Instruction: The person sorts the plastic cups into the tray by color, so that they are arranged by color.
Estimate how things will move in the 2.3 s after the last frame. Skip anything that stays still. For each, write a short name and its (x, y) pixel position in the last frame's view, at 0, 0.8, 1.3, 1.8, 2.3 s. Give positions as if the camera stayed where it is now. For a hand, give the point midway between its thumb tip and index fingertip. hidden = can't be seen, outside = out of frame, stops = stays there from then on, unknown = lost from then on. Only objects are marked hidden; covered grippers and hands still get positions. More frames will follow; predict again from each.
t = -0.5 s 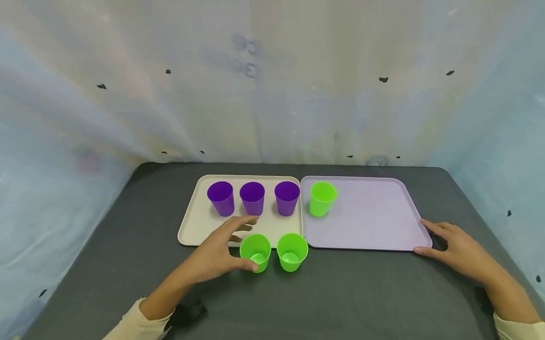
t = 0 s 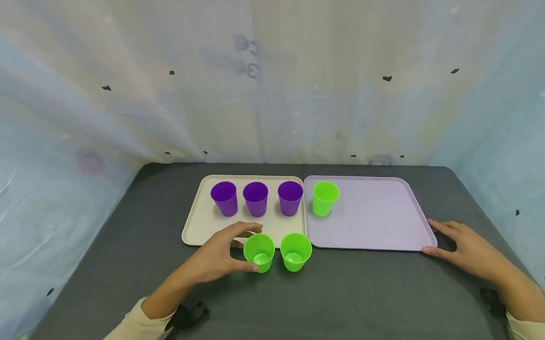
green plastic cup: (260, 253) (254, 245) (245, 232) (249, 230) (271, 218)
left hand: (258, 248) (252, 243) (243, 228) (247, 227) (268, 217)

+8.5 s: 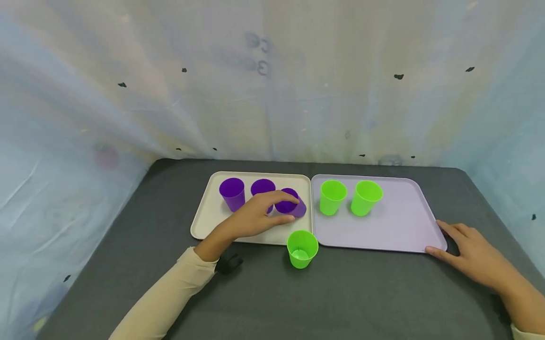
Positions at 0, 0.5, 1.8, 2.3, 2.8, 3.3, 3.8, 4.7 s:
green plastic cup: (302, 249) (302, 249) (302, 248) (302, 249) (310, 236) (325, 228) (351, 226) (390, 202)
purple plastic cup: (290, 203) (303, 197) stops
left hand: (293, 214) (308, 210) (300, 248) (300, 249) (308, 237) (323, 229) (349, 226) (391, 200)

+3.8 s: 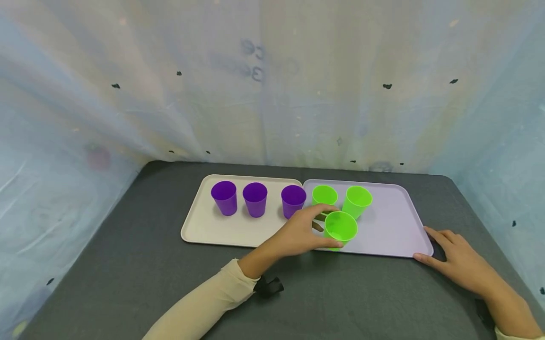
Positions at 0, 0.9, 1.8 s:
green plastic cup: (340, 230) (378, 206) (389, 192)
left hand: (338, 229) (379, 205) (394, 185)

